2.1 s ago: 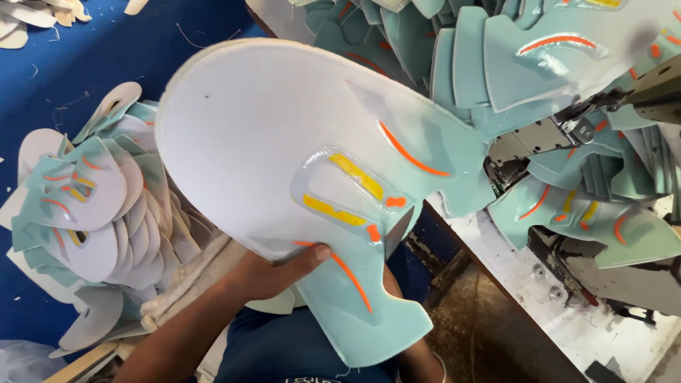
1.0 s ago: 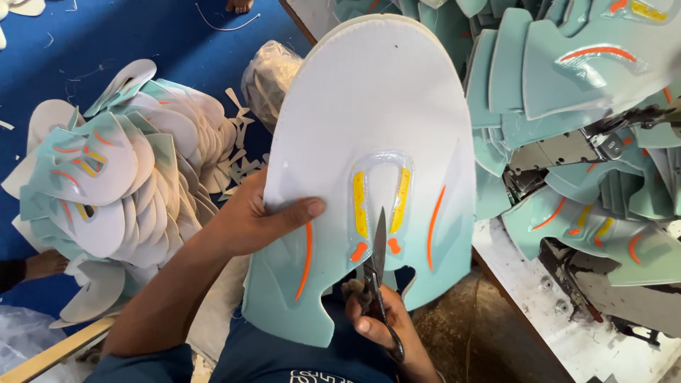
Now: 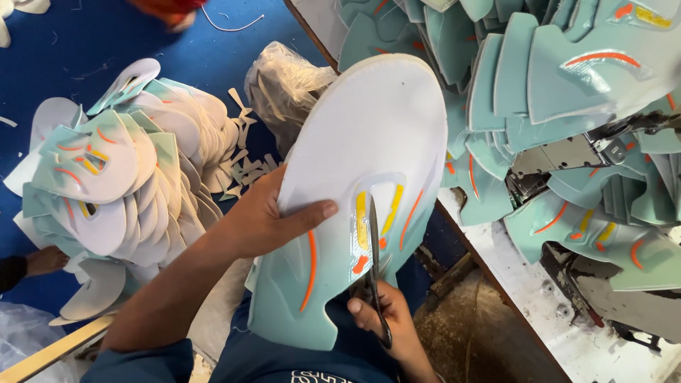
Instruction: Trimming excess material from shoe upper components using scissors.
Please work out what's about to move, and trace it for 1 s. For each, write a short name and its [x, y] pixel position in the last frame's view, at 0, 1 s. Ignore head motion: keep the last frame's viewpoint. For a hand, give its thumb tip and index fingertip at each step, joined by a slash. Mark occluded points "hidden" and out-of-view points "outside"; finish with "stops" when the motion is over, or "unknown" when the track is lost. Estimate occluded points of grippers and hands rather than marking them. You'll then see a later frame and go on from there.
metal scissors: [375, 274] [386, 258]
white and teal shoe upper: [362, 197] [362, 213]
right hand: [353, 305]/[358, 308] [366, 292]/[356, 266]

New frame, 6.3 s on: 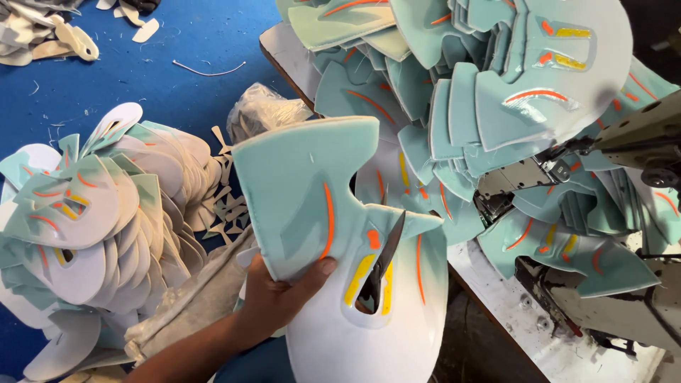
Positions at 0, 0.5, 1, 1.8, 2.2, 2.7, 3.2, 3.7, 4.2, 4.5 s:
metal scissors: hidden hidden hidden [367, 264] [367, 270] [375, 282] [389, 269] [375, 280] [385, 344] [379, 343]
white and teal shoe upper: [362, 287] [355, 293] [337, 284] [78, 200] stops
white and teal shoe upper: [569, 59] [569, 59] [569, 59] [569, 59] [569, 59] [573, 59] [581, 55] [343, 141] [331, 170] [328, 171]
left hand: [327, 266]/[324, 262] [319, 260]/[320, 247] [303, 255]/[307, 237] outside [244, 111]/[237, 89] [548, 14]/outside [506, 44]/outside [311, 208]/[315, 165] [307, 240]/[317, 210] [320, 255]/[326, 228]

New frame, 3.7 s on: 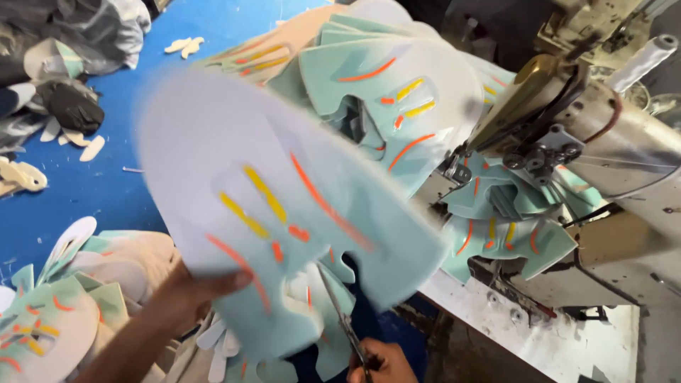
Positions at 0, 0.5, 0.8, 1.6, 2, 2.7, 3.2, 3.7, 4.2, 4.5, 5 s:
metal scissors: [346, 324] outside outside [353, 327] [349, 303] [340, 312] [323, 332] stops
white and teal shoe upper: [255, 207] [261, 233] [260, 234] [251, 242] [259, 248] [269, 249] [270, 244] [265, 247] [280, 263] [289, 275] [277, 272]
left hand: [244, 273]/[245, 232] [252, 304]/[261, 271] [268, 315]/[271, 287] [268, 326]/[273, 303] [269, 328]/[272, 306] [267, 317]/[270, 297] [235, 285]/[234, 259] [239, 271]/[229, 235] [253, 286]/[248, 248] [259, 297]/[260, 260] [254, 287]/[252, 245]
right hand: [353, 375]/[358, 369] outside/[336, 345] outside/[334, 352] outside outside/[345, 352] [325, 354]/[314, 338] [313, 375]/[326, 377] [315, 369]/[325, 376] [313, 372]/[324, 375] [312, 373]/[315, 370] [308, 372]/[321, 375]

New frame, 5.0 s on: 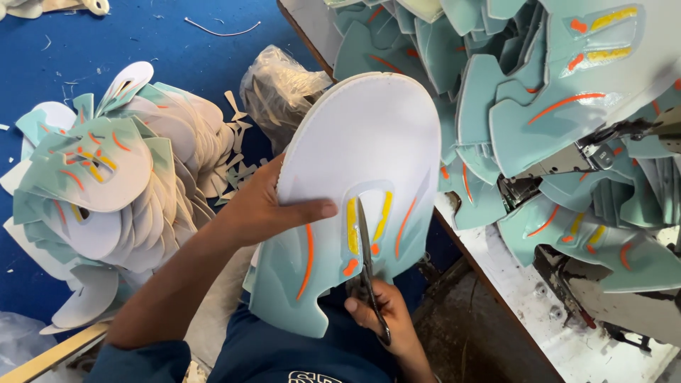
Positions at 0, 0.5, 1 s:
metal scissors: [367, 271] [368, 267] [373, 243]
white and teal shoe upper: [362, 204] [348, 214] [350, 229]
left hand: [330, 212]/[331, 162] [326, 231]/[332, 189] [333, 244]/[337, 202]
right hand: [350, 303]/[360, 309] [345, 304]/[338, 283] [353, 294]/[347, 268]

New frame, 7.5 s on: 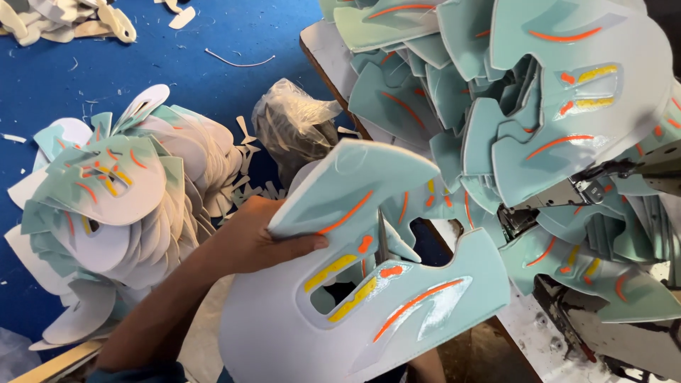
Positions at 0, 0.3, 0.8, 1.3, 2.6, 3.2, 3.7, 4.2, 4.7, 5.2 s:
metal scissors: hidden [359, 223] [375, 267] [377, 295] [380, 264] [376, 264] [377, 277] [379, 299] [369, 296] [368, 298]
white and teal shoe upper: [346, 285] [314, 270] [88, 209] stops
white and teal shoe upper: [591, 87] [591, 87] [591, 87] [592, 101] [329, 182] [324, 194] [333, 197] [361, 208] [366, 211] [369, 211]
left hand: [317, 247]/[322, 221] [280, 236]/[283, 213] [98, 204]/[70, 195] [560, 66]/[544, 35] [321, 257]/[327, 233] [319, 272]/[325, 252] [311, 271]/[315, 255] [314, 251]/[319, 228] [314, 249]/[321, 232] [315, 237]/[317, 219]

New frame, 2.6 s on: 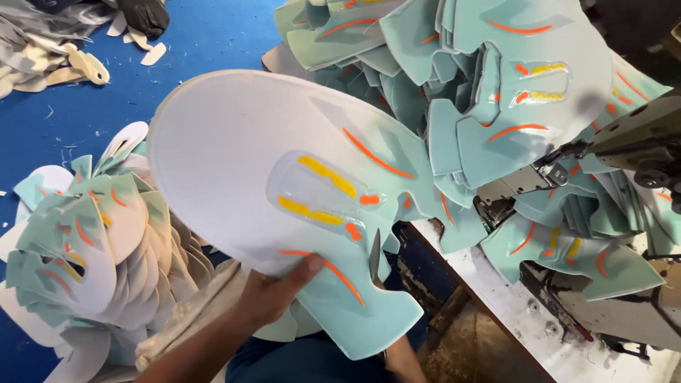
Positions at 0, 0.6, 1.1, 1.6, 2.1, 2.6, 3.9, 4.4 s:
metal scissors: [376, 264] [372, 265] [373, 276] [374, 296] [365, 295] stops
white and teal shoe upper: [309, 189] [306, 201] [317, 204] [342, 210] [347, 212] [349, 211] [344, 220] [347, 228]
left hand: [312, 263]/[315, 239] [312, 277]/[316, 257] [305, 278]/[308, 262] [303, 258]/[306, 235] [302, 255]/[308, 238] [301, 243]/[302, 226] [307, 246]/[314, 224] [312, 254]/[317, 236]
right hand: [367, 324]/[373, 297] [367, 373]/[365, 347] [358, 322]/[347, 309] [385, 343]/[343, 324] [355, 340]/[354, 328] [357, 342]/[352, 326] [354, 337]/[351, 318] [349, 330]/[354, 326]

